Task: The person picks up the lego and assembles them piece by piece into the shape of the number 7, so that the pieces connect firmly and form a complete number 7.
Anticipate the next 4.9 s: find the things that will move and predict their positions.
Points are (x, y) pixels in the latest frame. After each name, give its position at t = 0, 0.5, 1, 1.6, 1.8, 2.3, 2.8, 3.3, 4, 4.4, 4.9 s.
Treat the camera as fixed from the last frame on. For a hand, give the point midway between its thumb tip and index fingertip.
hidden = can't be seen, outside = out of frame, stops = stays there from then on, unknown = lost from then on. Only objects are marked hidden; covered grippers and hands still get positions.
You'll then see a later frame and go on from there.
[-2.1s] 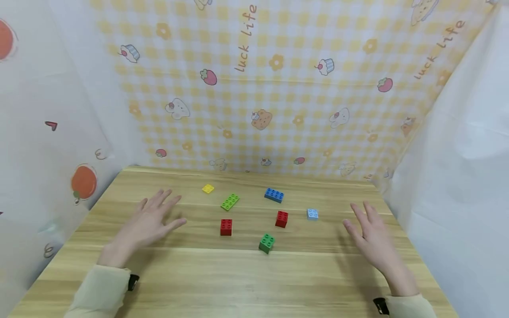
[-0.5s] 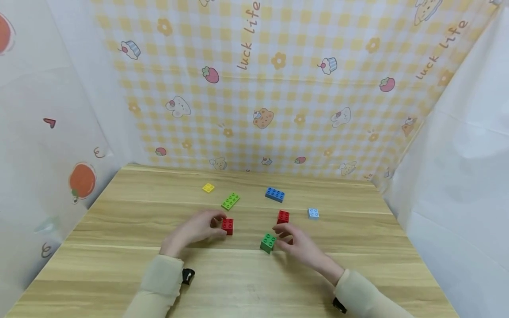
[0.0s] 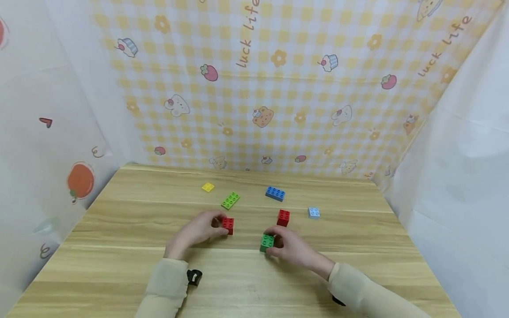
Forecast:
green square brick: (267, 243) (265, 241) (258, 232) (242, 216) (234, 220) (229, 216) stops
right hand: (262, 245) (260, 245) (251, 235) (235, 220) (228, 223) (223, 218) (224, 219) stops

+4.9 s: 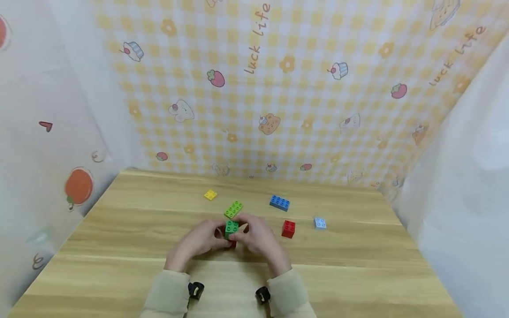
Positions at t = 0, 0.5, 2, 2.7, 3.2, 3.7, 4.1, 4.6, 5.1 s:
red square brick: (289, 229) (289, 229) (289, 229) (289, 229) (289, 230) (289, 231) (287, 226) (282, 220) (266, 219)
right hand: (226, 233) (224, 233) (249, 221) (288, 223) (287, 228) (285, 234) (284, 229) (279, 222) (262, 220)

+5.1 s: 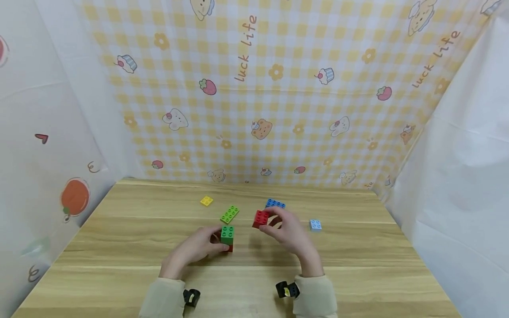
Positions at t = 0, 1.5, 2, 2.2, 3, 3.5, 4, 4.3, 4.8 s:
red square brick: (261, 219) (225, 226) stops
right hand: (257, 221) (221, 228) stops

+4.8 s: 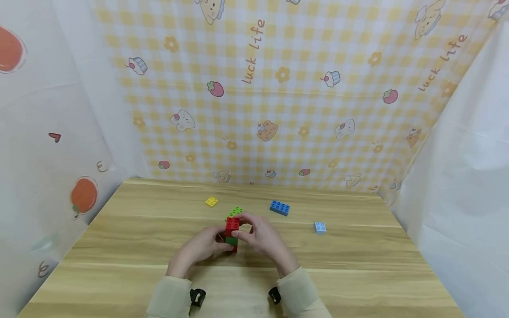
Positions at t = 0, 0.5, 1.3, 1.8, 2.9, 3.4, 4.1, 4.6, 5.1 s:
lime green flat plate: (235, 213) (235, 213) (235, 213) (235, 213) (235, 213) (232, 214) (224, 209) (219, 207) (220, 207)
left hand: (232, 243) (231, 243) (231, 243) (226, 244) (228, 222) (227, 220) (219, 213) (214, 212) (216, 210)

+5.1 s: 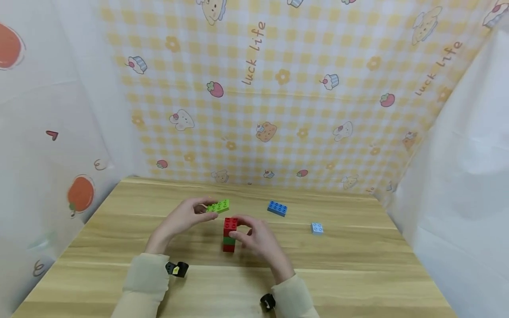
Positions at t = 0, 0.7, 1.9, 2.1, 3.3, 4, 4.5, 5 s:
lime green flat plate: (218, 207) (224, 219) stops
left hand: (214, 210) (221, 223) (221, 224) (221, 224) (204, 199) (208, 199) (208, 203) (203, 201)

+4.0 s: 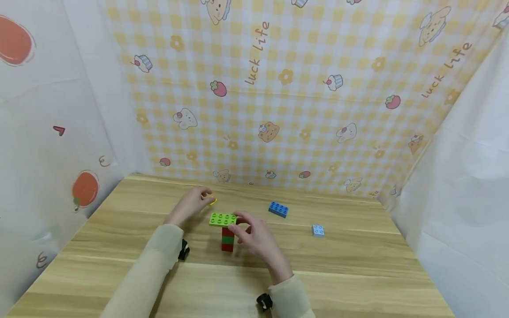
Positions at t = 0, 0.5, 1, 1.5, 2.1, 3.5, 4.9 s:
small yellow plate: (212, 201) (211, 200) (206, 196) (202, 195) (201, 209) (202, 217) (202, 218)
left hand: (210, 197) (209, 201) (205, 199) (202, 196) (203, 211) (208, 220) (213, 222)

